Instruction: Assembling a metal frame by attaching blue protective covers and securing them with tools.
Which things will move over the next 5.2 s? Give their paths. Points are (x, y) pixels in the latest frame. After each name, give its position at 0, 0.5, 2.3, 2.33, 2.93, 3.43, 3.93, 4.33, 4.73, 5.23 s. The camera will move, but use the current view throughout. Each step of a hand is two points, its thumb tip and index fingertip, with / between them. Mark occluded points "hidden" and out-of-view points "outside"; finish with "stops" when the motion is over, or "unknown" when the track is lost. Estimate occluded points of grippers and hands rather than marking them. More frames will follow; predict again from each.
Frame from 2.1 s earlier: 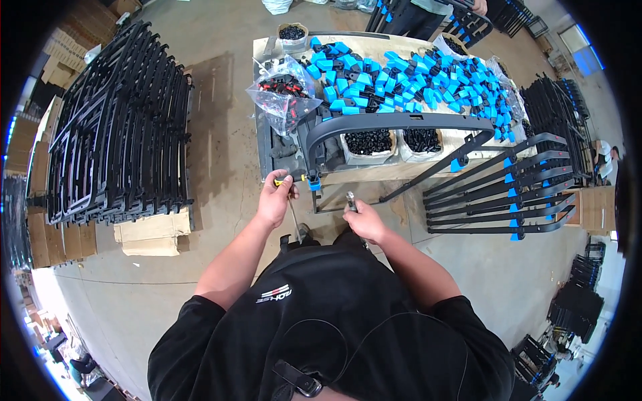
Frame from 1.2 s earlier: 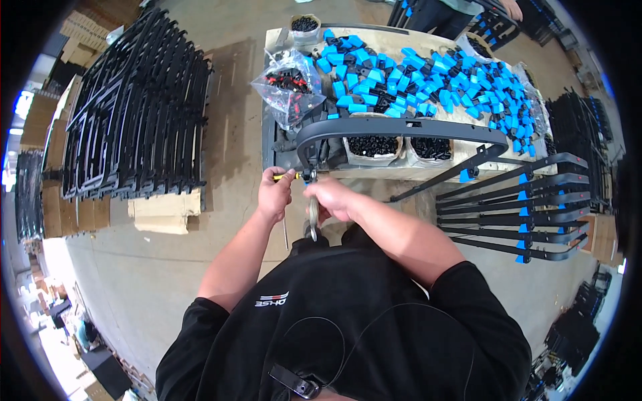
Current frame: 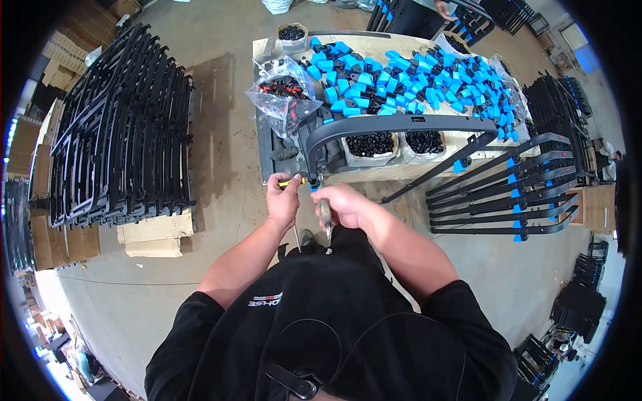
yellow and black T-handle hex key: (288, 184) (295, 182) (292, 183) (293, 183) (291, 183) (291, 182) (293, 191) (296, 189) (269, 184) (378, 192)
silver ratchet wrench: (326, 215) (330, 194) (328, 198) (329, 197) (330, 200) (331, 198) (331, 200) (331, 199) (367, 191) (373, 195)
left hand: (297, 176)/(289, 178) (305, 174)/(296, 175) (301, 175)/(292, 179) (301, 174)/(293, 177) (303, 175)/(294, 179) (302, 176)/(294, 177) (312, 206)/(306, 205) (309, 196)/(303, 196) (280, 182)/(281, 187) (366, 207)/(371, 195)
right hand: (311, 203)/(313, 209) (325, 202)/(329, 200) (321, 208)/(325, 205) (325, 205)/(330, 197) (318, 218)/(324, 212) (322, 216)/(334, 202) (319, 217)/(333, 209) (321, 218)/(330, 214) (356, 208)/(357, 204) (372, 199)/(366, 203)

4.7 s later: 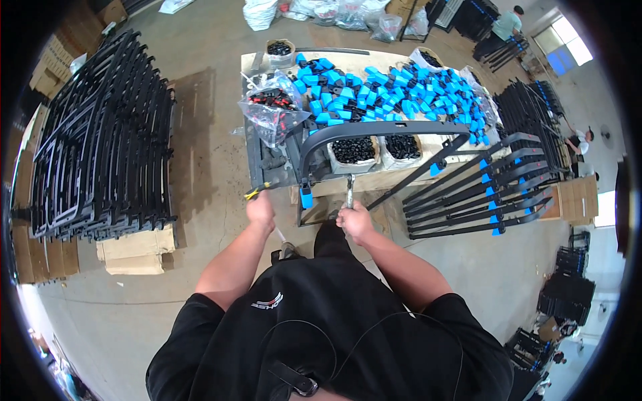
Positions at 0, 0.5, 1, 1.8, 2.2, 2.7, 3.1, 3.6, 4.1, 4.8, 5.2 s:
yellow and black T-handle hex key: (256, 193) (365, 192) (428, 181) (437, 166) (434, 168) (440, 166) stops
silver ratchet wrench: (350, 195) (362, 195) (414, 167) (432, 187) (445, 184) (450, 190) (442, 180) (453, 180) (459, 189) (437, 183) (439, 184)
left hand: (267, 191)/(268, 197) (355, 206)/(358, 195) (418, 172)/(414, 172) (433, 179)/(416, 166) (442, 174)/(434, 170) (442, 178)/(438, 184) (437, 177)/(437, 181) (450, 178)/(449, 182) (449, 176)/(450, 180) (434, 190)/(431, 195) (435, 186)/(430, 191)
right hand: (341, 212)/(342, 208) (359, 199)/(353, 204) (423, 182)/(413, 175) (443, 163)/(438, 165) (442, 159)/(432, 164) (445, 159)/(439, 168) (444, 159)/(438, 165) (437, 163)/(435, 172) stops

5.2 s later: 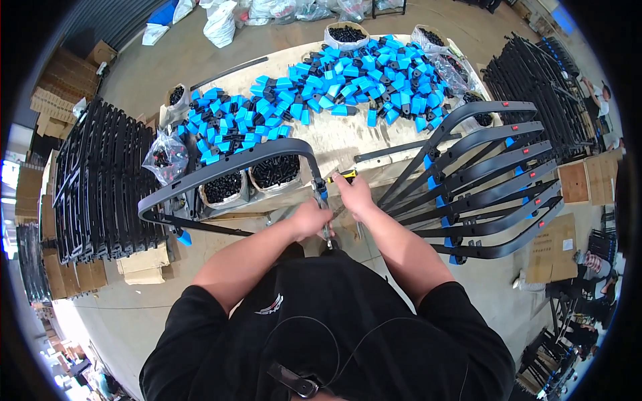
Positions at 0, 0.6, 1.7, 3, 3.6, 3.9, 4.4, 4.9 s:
yellow and black T-handle hex key: (347, 176) (342, 175) (344, 180) (224, 183) stops
silver ratchet wrench: (323, 209) (317, 208) (316, 203) (220, 201) stops
black metal frame with blue covers: (219, 167) (219, 167) (219, 167) (219, 167) (223, 176) (222, 178) (214, 182) (230, 189)
left hand: (326, 209)/(322, 215) (326, 214)/(325, 217) (325, 213)/(315, 207) (215, 261)/(212, 255) (192, 225)/(192, 229) (195, 237)/(195, 244) (186, 235)/(189, 243) (199, 229)/(191, 230)
right hand: (336, 176)/(339, 182) (329, 176)/(339, 182) (339, 198)/(343, 199) (251, 210)/(260, 200) (325, 184)/(339, 186) (320, 196)/(332, 204) (318, 187)/(325, 192) (324, 186)/(340, 173)

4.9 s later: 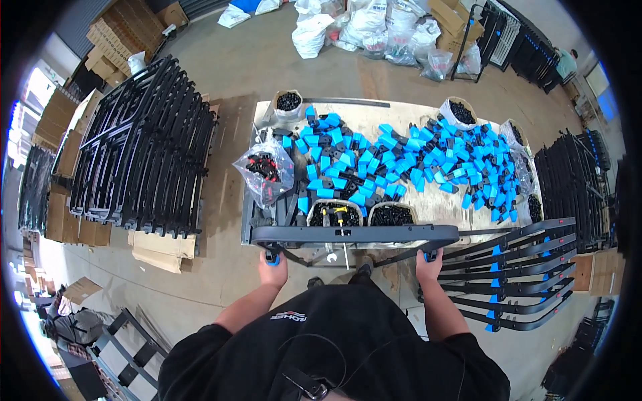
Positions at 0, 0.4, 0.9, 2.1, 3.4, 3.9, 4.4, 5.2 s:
black metal frame with blue covers: (351, 234) (351, 235) (359, 225) (335, 239) (349, 229) (345, 225) (328, 241) (413, 350)
small red and black clip: hidden hidden hidden (262, 167) (332, 225) (327, 232) stops
left hand: (283, 253)/(270, 249) (285, 261)/(279, 250) (288, 259)/(278, 243) (269, 173)/(265, 168) (335, 244)/(344, 223) (322, 246)/(321, 220) (287, 253)/(279, 246) (367, 340)/(363, 339)
right hand: (419, 250)/(432, 242) (415, 258)/(426, 249) (481, 234)/(483, 232) (331, 177)/(332, 172) (331, 170)/(333, 166) (333, 169)/(336, 166) (324, 187)/(327, 188) (475, 368)/(471, 365)

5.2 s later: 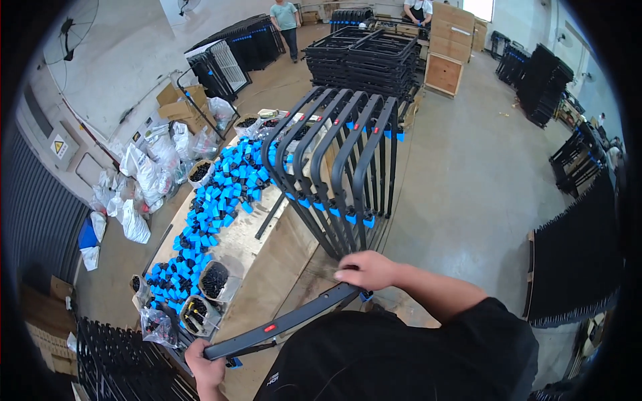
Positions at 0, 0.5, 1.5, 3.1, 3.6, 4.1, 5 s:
black metal frame with blue covers: (279, 325) (391, 189) (390, 135) (336, 209) (336, 209) hidden hidden
left hand: (220, 351)/(212, 352) (341, 248)/(332, 250) (379, 180)/(376, 185) (278, 399)/outside outside outside outside
right hand: (337, 273)/(344, 273) (448, 133)/(444, 139) (470, 294)/(469, 297) (385, 300)/(388, 300) (281, 318)/(286, 314) (269, 331)/(273, 330) (204, 388)/(209, 388)

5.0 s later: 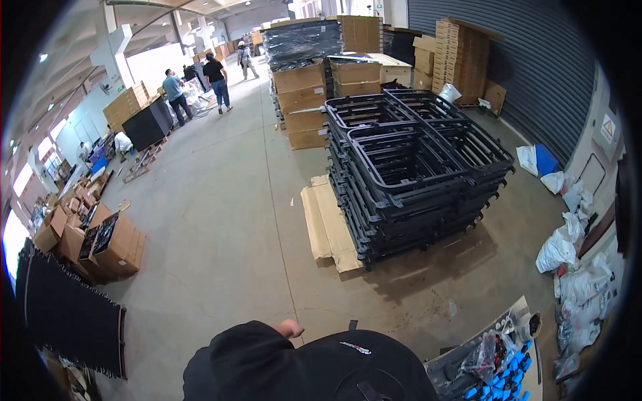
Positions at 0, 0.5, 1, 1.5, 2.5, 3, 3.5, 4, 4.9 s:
bare black metal frame: (426, 128) (426, 128) (426, 128) (426, 128) (420, 124) (420, 118) (422, 120) (436, 196) (408, 302)
left hand: (303, 331)/(296, 334) (353, 271)/(352, 273) (419, 185)/(410, 172) (415, 197)/(408, 189) (416, 198)/(408, 189) (419, 198)/(410, 189) (423, 188)/(417, 176) (447, 203)/(446, 215) (407, 324)/(400, 340)
right hand: (404, 362)/(401, 365) (439, 339)/(437, 343) (457, 229)/(456, 231) (482, 227)/(481, 229) (505, 133)/(507, 138) (484, 116)/(489, 116) (517, 149)/(524, 150) (542, 287)/(552, 294) outside

